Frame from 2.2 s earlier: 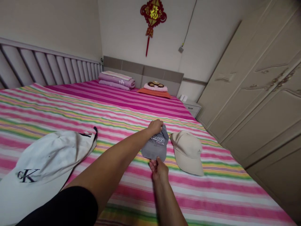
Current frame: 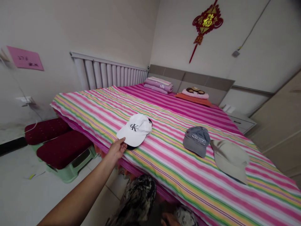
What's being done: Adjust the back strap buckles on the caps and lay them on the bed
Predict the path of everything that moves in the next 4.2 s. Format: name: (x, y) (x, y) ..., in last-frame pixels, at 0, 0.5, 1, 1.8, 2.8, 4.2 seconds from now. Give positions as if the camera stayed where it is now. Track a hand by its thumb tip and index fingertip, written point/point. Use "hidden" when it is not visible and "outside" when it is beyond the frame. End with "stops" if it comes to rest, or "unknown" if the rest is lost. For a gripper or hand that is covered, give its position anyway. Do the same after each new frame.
white CK cap: (135, 130) (155, 130) (174, 190) (177, 211) outside outside
left hand: (125, 138)/(123, 138) (143, 161)/(143, 154) (142, 193)/(152, 192) (160, 173)/(164, 172) (171, 186)/(169, 187) (177, 183)/(176, 188)

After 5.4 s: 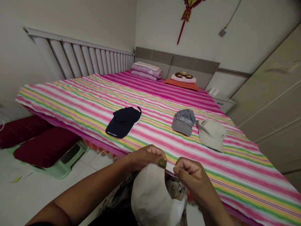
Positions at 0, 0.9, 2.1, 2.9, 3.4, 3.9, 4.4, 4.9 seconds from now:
white CK cap: (154, 196) (155, 198) (153, 198) (149, 198) (149, 199) (147, 198) stops
left hand: (166, 161)/(165, 164) (167, 161)/(167, 161) (162, 168)/(163, 158) (159, 164)/(161, 156) (160, 163)/(161, 156) (157, 162)/(159, 155) (157, 160)/(159, 153) (153, 154)/(158, 152)
right hand: (174, 166)/(181, 178) (173, 166)/(176, 175) (170, 164)/(173, 171) (164, 160)/(167, 168) (164, 160)/(168, 168) (163, 159)/(165, 166) (162, 157)/(164, 165) (164, 156)/(167, 164)

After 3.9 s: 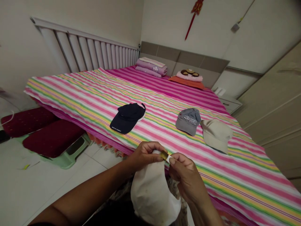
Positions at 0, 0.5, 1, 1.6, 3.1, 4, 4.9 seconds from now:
left hand: (163, 160)/(165, 152) (163, 158)/(165, 151) (160, 152)/(164, 150) (159, 146)/(161, 146) (163, 154)/(164, 149) (163, 156)/(167, 148) (162, 154)/(162, 149)
right hand: (169, 157)/(171, 164) (169, 155)/(170, 163) (171, 154)/(173, 162) (167, 151)/(173, 159) (167, 151)/(173, 159) (168, 153)/(172, 160) (167, 155)/(168, 161)

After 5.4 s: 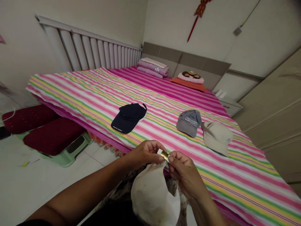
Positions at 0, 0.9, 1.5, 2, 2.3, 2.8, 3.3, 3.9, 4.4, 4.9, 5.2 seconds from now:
white CK cap: (154, 195) (161, 194) (165, 198) (165, 197) (165, 197) (167, 199) (168, 198) (168, 195) (162, 187) (168, 182) (161, 173)
left hand: (164, 159)/(165, 151) (167, 155)/(167, 154) (171, 151)/(167, 160) (175, 159)/(172, 164) (173, 157)/(169, 162) (175, 162)/(169, 161) (177, 159)/(172, 161) (174, 159)/(169, 162) (165, 151)/(163, 153) (161, 141)/(168, 143) (144, 144)/(156, 148)
right hand: (168, 156)/(172, 163) (168, 164)/(169, 166) (182, 166)/(184, 178) (179, 164)/(182, 175) (183, 159)/(182, 177) (176, 160)/(184, 173) (175, 159)/(181, 169) (174, 155)/(179, 167) (183, 166)/(179, 172) (189, 150)/(183, 150) (181, 146)/(175, 146)

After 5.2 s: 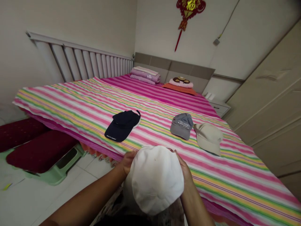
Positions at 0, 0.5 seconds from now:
white CK cap: (155, 180) (149, 170)
left hand: (137, 151)/(150, 154) (137, 139)/(151, 143)

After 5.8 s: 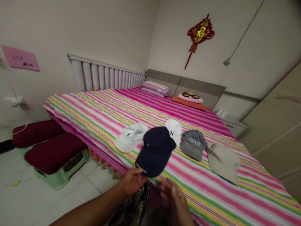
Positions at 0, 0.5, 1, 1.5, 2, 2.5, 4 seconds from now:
navy blue cap: (156, 150) (164, 186) (171, 197) (171, 224) outside outside outside
left hand: (143, 169)/(146, 160) (144, 206)/(150, 199) (154, 173)/(158, 172) (156, 183)/(161, 182) (160, 184)/(163, 182) (161, 185)/(164, 183) (164, 188)/(166, 187)
right hand: (173, 185)/(167, 180) (186, 178)/(183, 174) (197, 204)/(192, 193) outside/(195, 211) outside (220, 216)/(204, 206) (178, 193)/(181, 203)

